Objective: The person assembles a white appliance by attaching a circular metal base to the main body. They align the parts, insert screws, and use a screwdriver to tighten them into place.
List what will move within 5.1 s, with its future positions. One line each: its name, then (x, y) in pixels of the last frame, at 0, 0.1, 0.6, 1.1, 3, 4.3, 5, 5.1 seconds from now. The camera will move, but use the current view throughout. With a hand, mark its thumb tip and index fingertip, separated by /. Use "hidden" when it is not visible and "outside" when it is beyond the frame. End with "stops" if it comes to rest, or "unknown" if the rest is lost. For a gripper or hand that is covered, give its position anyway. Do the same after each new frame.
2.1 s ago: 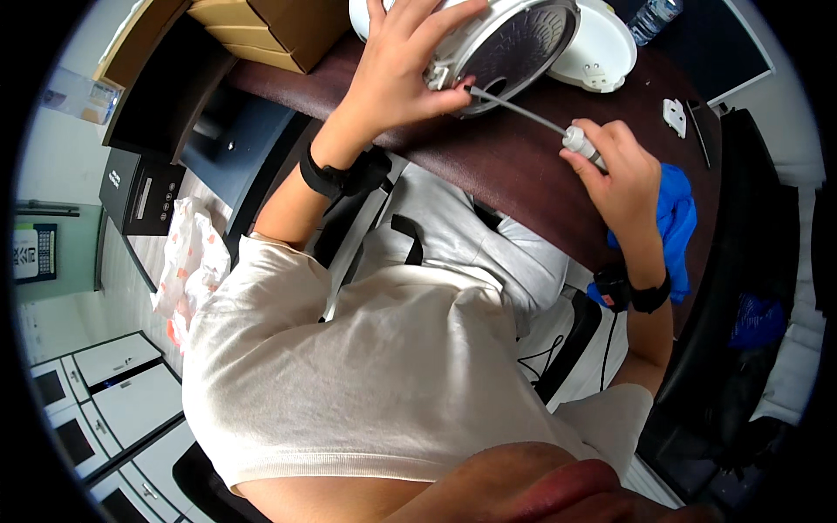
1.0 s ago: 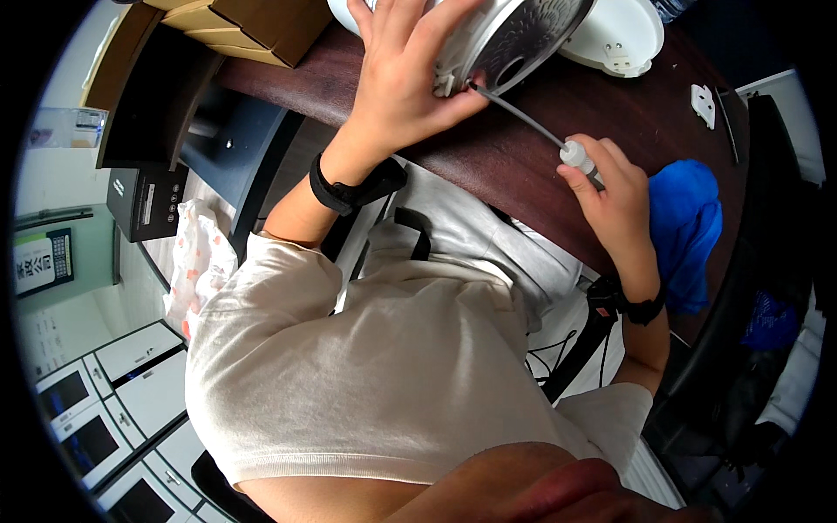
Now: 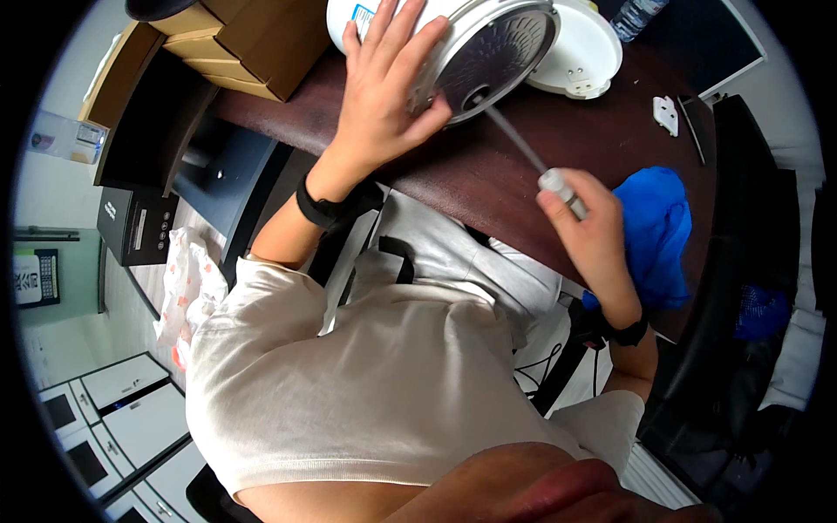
gray and white screwdriver: (539, 165) (571, 141) (579, 103) (579, 102) (588, 108) (530, 154) (576, 124) (575, 120)
left hand: (435, 90)/(449, 21) (432, 90)/(453, 18) (459, 66)/outside (453, 66)/outside unknown
right hand: (537, 196)/(548, 180) (568, 170)/(583, 152) (581, 133)/(597, 105) (583, 129)/(596, 101) (587, 140)/(604, 111) (537, 173)/(510, 203) (571, 156)/(589, 131) (573, 151)/(591, 126)

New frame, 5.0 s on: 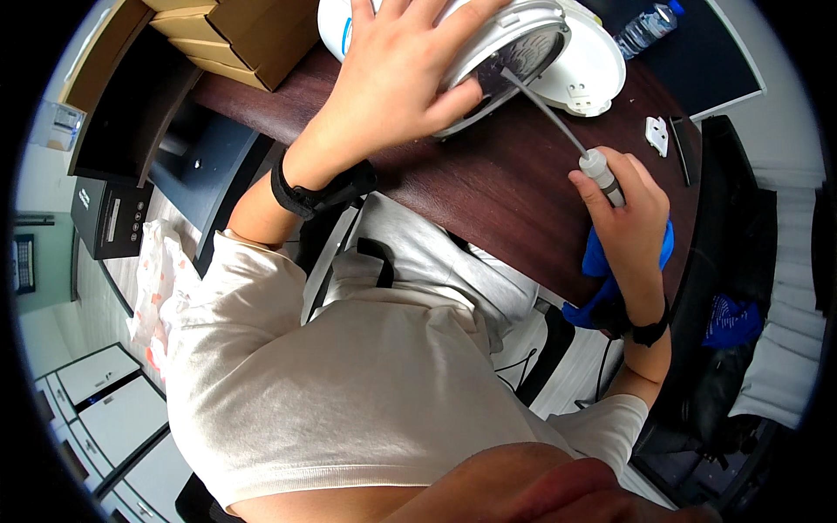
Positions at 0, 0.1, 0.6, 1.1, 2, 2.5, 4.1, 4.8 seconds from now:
gray and white screwdriver: (578, 145) (578, 141) (574, 140) (542, 165) (588, 133) (559, 165) (609, 123) (624, 102)
right hand: (571, 176)/(591, 154) (572, 172)/(593, 149) (568, 174)/(580, 154) (563, 183)/(525, 216) (584, 164)/(606, 140) (572, 174)/(543, 213) (617, 155)/(641, 127) (649, 138)/(661, 98)

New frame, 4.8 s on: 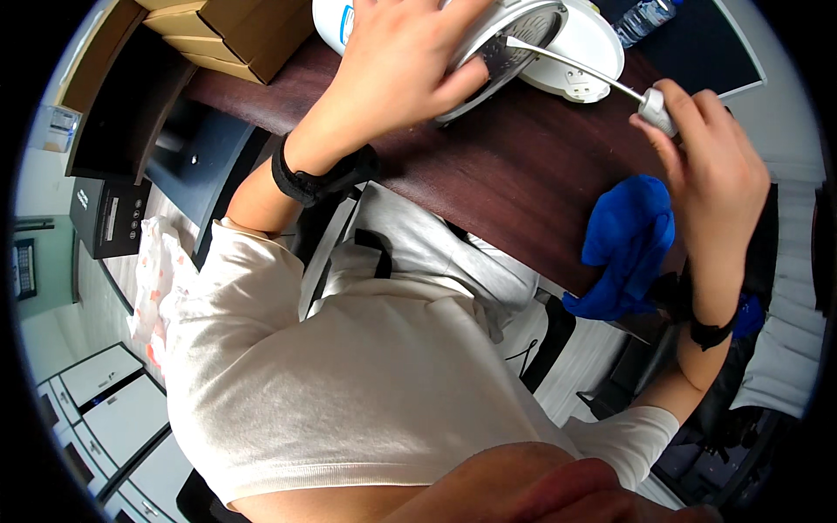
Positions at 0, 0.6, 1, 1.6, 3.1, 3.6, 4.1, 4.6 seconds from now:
white rice cooker with metal lid plate: (462, 42) (468, 40) (467, 37) (467, 40) (478, 35) (475, 30) stops
gray and white screwdriver: (625, 89) (589, 111) (560, 153) (600, 115) (595, 129) (608, 103) (614, 110) (599, 115)
left hand: (472, 59)/outside (470, 60)/outside (473, 59)/outside (476, 59)/outside (475, 44)/outside (487, 35)/outside unknown
right hand: (651, 126)/(663, 85) (591, 145)/(603, 127) (577, 159)/(536, 199) (599, 149)/(622, 121) (592, 157)/(612, 142) (601, 136)/(627, 117) (605, 141)/(628, 126) (593, 145)/(618, 126)

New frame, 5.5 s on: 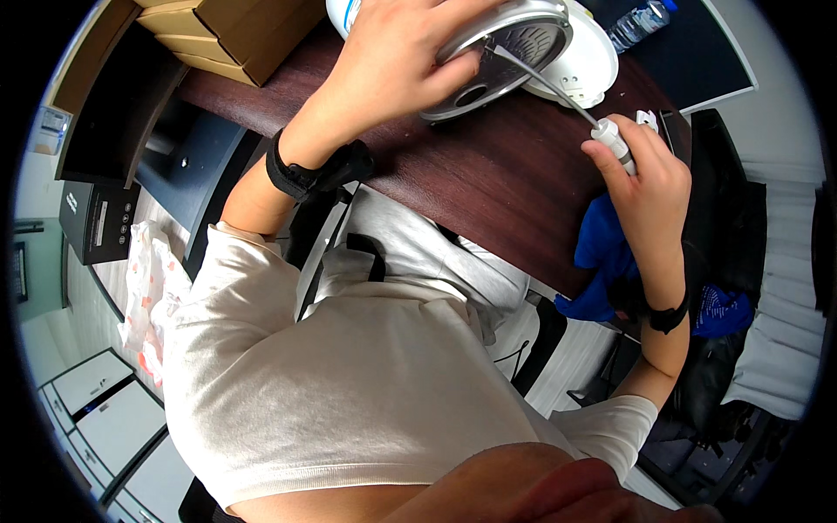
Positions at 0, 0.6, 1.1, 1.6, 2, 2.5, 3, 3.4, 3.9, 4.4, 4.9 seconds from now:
white rice cooker with metal lid plate: (468, 37) (467, 39) (464, 36) (463, 36) (465, 35) (467, 35) (473, 36) (465, 35) (459, 40) (455, 35) (451, 30)
gray and white screwdriver: (585, 115) (554, 131) (542, 165) (587, 141) (578, 135) (576, 133) (541, 155) (560, 164) (600, 122) (592, 112) (574, 123)
right hand: (581, 146)/(611, 120) (545, 165)/(554, 176) (568, 161)/(517, 218) (590, 167)/(600, 150) (583, 159)/(591, 145) (583, 159)/(589, 146) (565, 160)/(514, 191) (584, 167)/(535, 195) (606, 147)/(601, 142) (599, 134)/(596, 130) (594, 126)/(545, 145)

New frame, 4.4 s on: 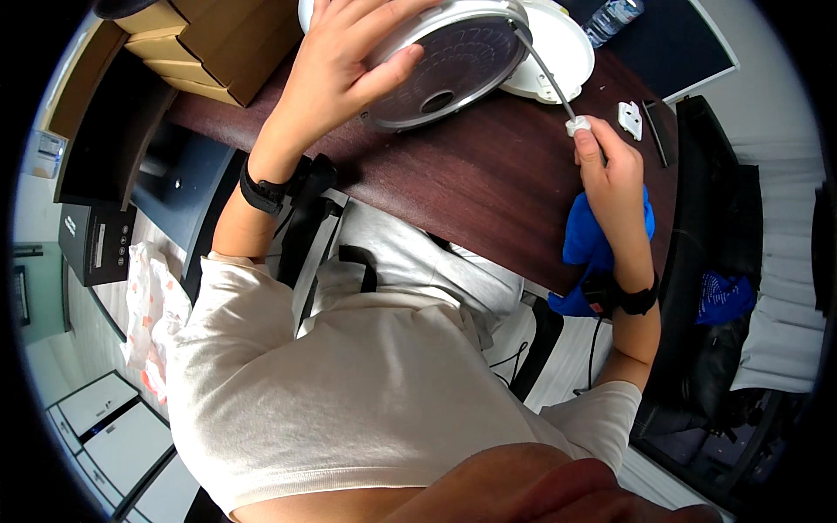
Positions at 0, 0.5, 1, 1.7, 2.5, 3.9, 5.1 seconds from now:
white rice cooker with metal lid plate: (421, 44) (417, 40) (405, 39) (414, 44) stops
gray and white screwdriver: (566, 107) (547, 120) (563, 125) (574, 111) (568, 114) (572, 110) (494, 138)
right hand: (574, 129)/(573, 125) (568, 120)/(519, 144) (566, 152)/(581, 141) (575, 138)/(597, 121) (569, 139)/(587, 124) (573, 134)/(595, 122) (525, 142)/(485, 172)

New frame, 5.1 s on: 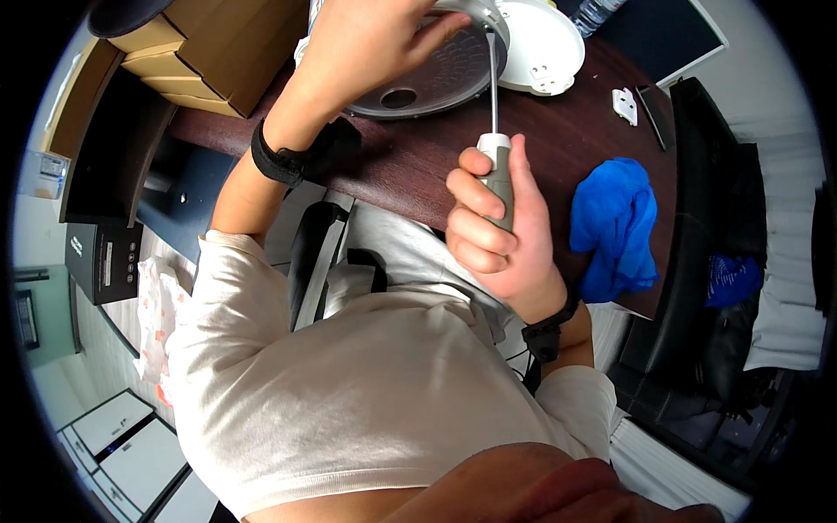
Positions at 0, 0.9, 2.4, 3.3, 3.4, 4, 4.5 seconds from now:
gray and white screwdriver: (494, 131) (534, 115) (532, 114) (498, 134) (520, 134) (539, 111) (522, 119)
right hand: (524, 134)/(488, 164) (532, 139)/(543, 152) (529, 138)/(541, 152) (520, 135)/(478, 169) (521, 146)/(510, 173) (535, 131)/(553, 147) (530, 126)/(511, 156)

